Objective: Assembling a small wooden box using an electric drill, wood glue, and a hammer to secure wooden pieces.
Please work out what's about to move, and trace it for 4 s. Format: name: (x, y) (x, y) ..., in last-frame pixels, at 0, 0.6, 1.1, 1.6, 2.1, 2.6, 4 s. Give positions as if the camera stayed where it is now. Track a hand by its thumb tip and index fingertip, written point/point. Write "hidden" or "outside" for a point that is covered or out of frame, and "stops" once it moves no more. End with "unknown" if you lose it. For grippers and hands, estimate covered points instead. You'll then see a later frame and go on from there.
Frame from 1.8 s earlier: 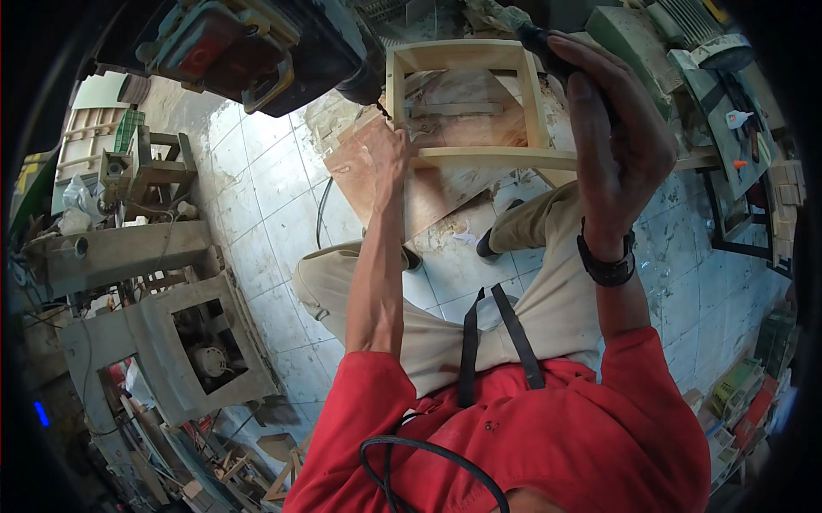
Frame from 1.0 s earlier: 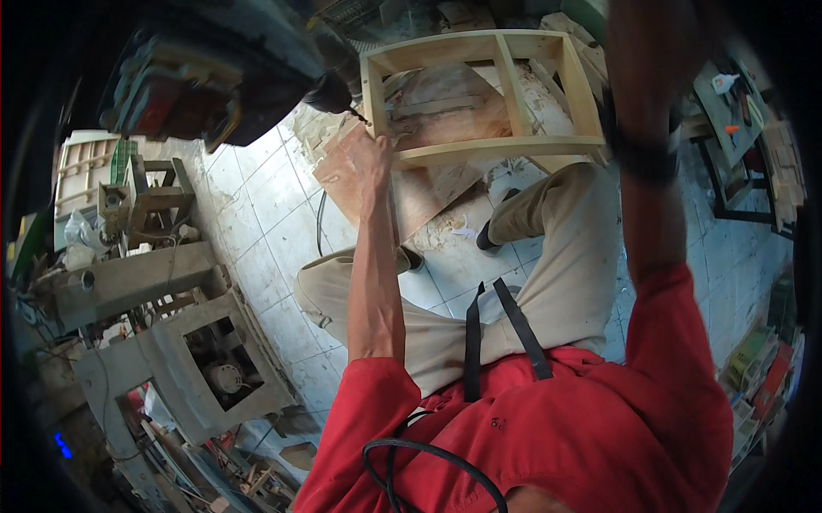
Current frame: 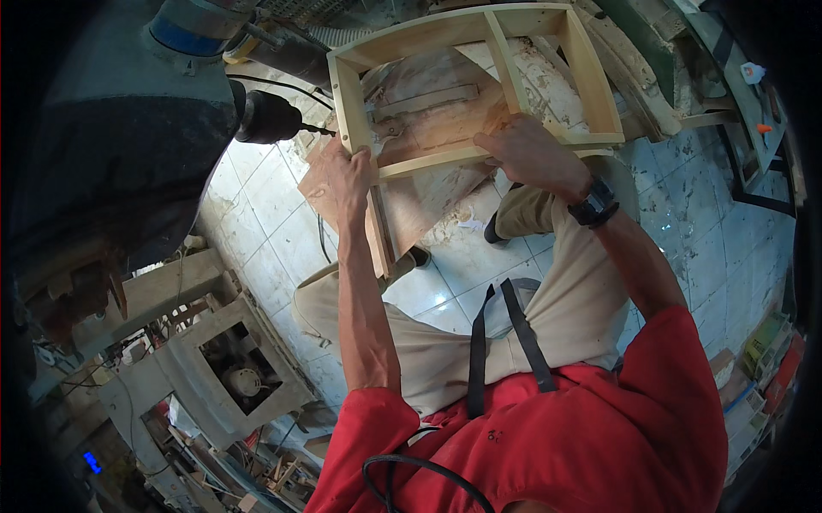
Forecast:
light wooden box frame: (471, 90) (472, 88) (449, 89) (369, 125) (473, 78) (470, 76) (478, 93)
drill press feed lever with black grip: hidden hidden hidden hidden (460, 69) outside hidden
left hand: (363, 145)/(361, 142) (364, 138)/(362, 142) (364, 141)/(362, 140) (472, 104)/(466, 93) (379, 131)/(370, 129) (374, 131)/(364, 130) (370, 145)/(364, 143)
right hand: (501, 158)/(487, 147) (499, 158)/(490, 149) outside unknown

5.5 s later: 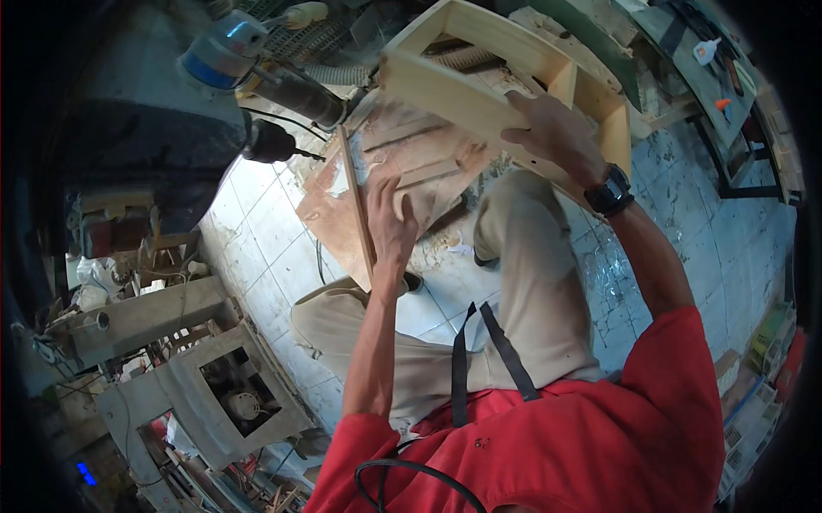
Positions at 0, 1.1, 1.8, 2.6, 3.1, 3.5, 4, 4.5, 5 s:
light wooden box frame: (520, 90) (595, 249) (601, 258) stops
small white glue bottle: (705, 51) (705, 51) (705, 51) (726, 62) (706, 52) stops
left hand: (401, 197)/(388, 178) (445, 181)/(442, 163) (438, 187)/(437, 171) (458, 172)/(449, 157) (463, 171)/(442, 162) (466, 168)/(442, 156) (463, 167)/(443, 157) (450, 185)/(427, 158) (405, 189)/(396, 176)
right hand: (508, 132)/(513, 107) (582, 270)/(590, 272) (566, 274)/(570, 273) (714, 49)/(725, 50) (700, 48)/(704, 51) stops

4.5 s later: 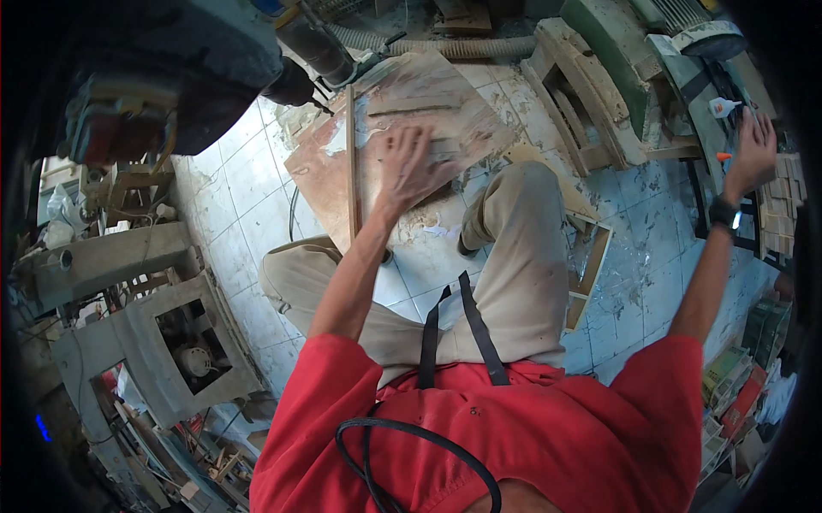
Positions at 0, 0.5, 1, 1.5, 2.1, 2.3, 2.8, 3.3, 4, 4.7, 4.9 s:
short flat wooden strip: (434, 136) (420, 148) (419, 146) (415, 146) (414, 148) (408, 148) (405, 146) (402, 149) (402, 150) (404, 147) (396, 147)
left hand: (445, 162)/(429, 131) (400, 157)/(394, 142) (397, 155)/(394, 142) (395, 155)/(390, 143) (400, 159)/(393, 143) (398, 159)/(389, 141) (399, 157)/(389, 140) (387, 164)/(368, 132) (384, 161)/(386, 145) (380, 160)/(385, 143) (378, 166)/(386, 144)
right hand: (745, 110)/(757, 111) (444, 157)/(444, 140) (442, 154)/(442, 134) (436, 154)/(436, 138) (433, 153)/(432, 136) (428, 151)/(426, 139) (421, 151)/(419, 137) (429, 154)/(425, 144) (419, 161)/(426, 148) (417, 155)/(426, 142) (418, 156)/(408, 143)

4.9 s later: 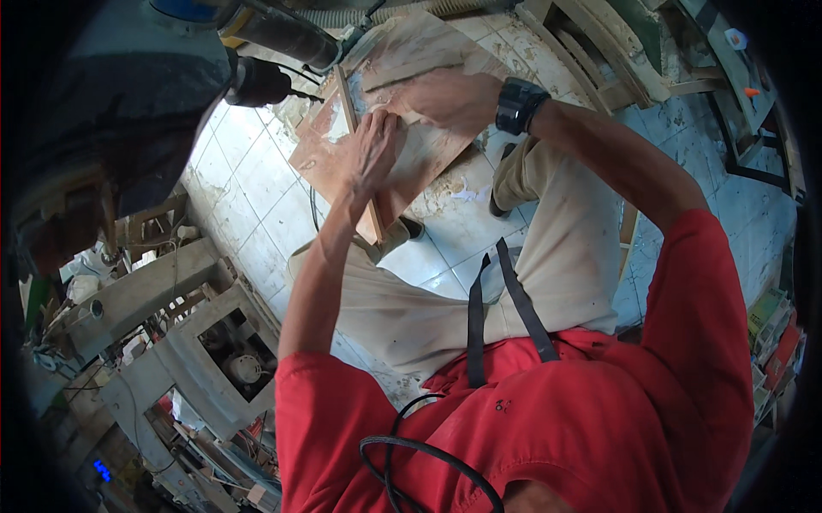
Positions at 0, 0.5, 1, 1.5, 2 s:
short flat wooden strip: (408, 117) (429, 121) (439, 139) (450, 161) (478, 141)
left hand: (393, 140)/(397, 116) (435, 132)/(424, 113) (434, 128)/(420, 118) (394, 137)/(385, 119) (487, 157)/(497, 137)
right hand: (434, 123)/(420, 110) (445, 138)/(435, 128) (438, 132)/(430, 128) (476, 187)/(472, 175) (508, 205)/(516, 164)

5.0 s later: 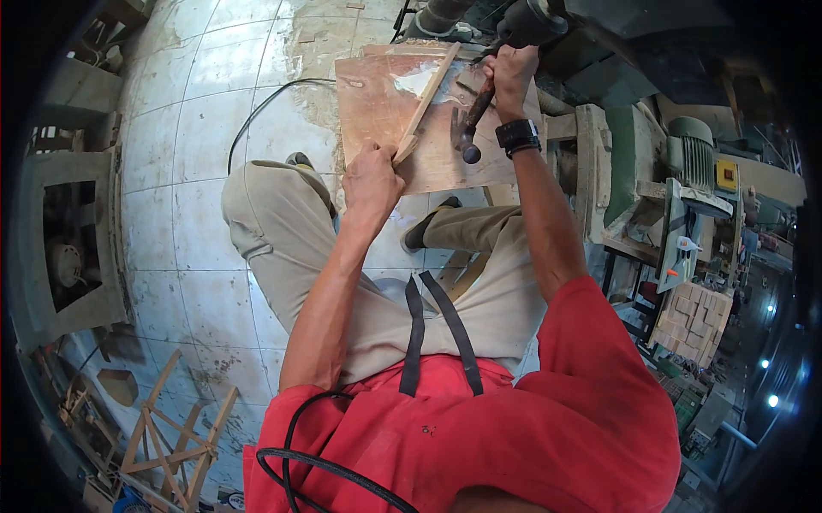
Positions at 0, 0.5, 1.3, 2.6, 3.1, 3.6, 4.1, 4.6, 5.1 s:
short flat wooden strip: (401, 153) (399, 150) (407, 157) (403, 153) (394, 148) (411, 202) (377, 161) (332, 127) (336, 134)
claw hammer: (477, 110) (492, 136) (491, 118) (481, 130) (492, 222) (524, 244) (518, 228) (514, 226) (537, 211)
left hand: (389, 175)/(392, 154) (392, 170)/(396, 154) (391, 173)/(400, 153) (393, 173)/(397, 158) (403, 159)/(392, 137) (448, 197)/(453, 186) (415, 144)/(411, 137) (356, 114)/(357, 111) (364, 135)/(360, 135)
right hand: (499, 40)/(508, 38) (554, 82)/(552, 85) (545, 49)/(528, 50) (574, 105)/(568, 114) (579, 269)/(572, 244) (616, 249)/(601, 228) (600, 178)/(579, 177) (598, 177)/(578, 177) (626, 178)/(605, 180)

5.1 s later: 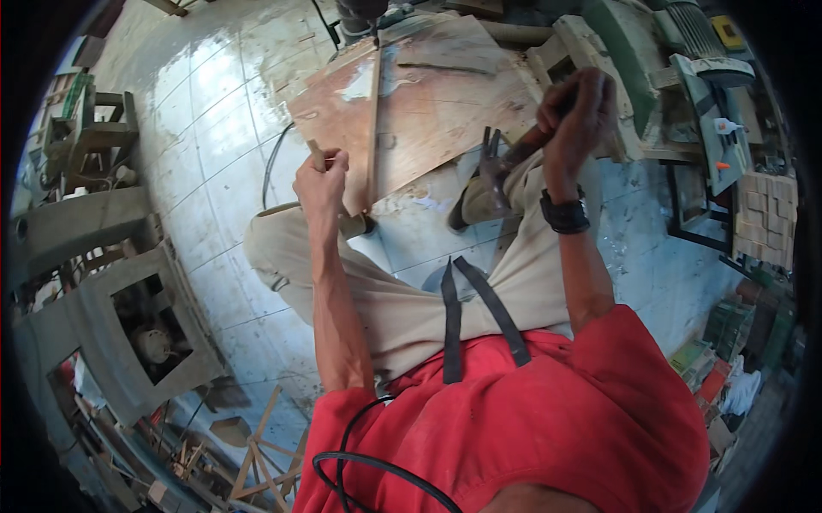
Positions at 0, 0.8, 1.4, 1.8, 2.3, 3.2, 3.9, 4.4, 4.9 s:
short flat wooden strip: (320, 162) (426, 147) (457, 183) (455, 209) (476, 219) hidden (434, 131) stops
claw hammer: (519, 154) (545, 142) (620, 234) (595, 248) (618, 253) (520, 189) (472, 143) (456, 148) (450, 146)
left hand: (343, 152)/(342, 152) (441, 152)/(428, 134) (468, 168)/(476, 141) (465, 208)/(460, 204) (485, 224)/(482, 230) (413, 158)/(414, 164) (432, 143)/(425, 134) (430, 143)/(426, 138) (431, 143)/(425, 142)
right hand: (600, 74)/(579, 86) (608, 69)/(589, 77) (679, 256)/(667, 245) (611, 277)/(607, 266) (609, 274)/(609, 275) (526, 192)/(520, 196) (471, 151)/(473, 149) (454, 157)/(458, 143) (451, 154)/(451, 147)

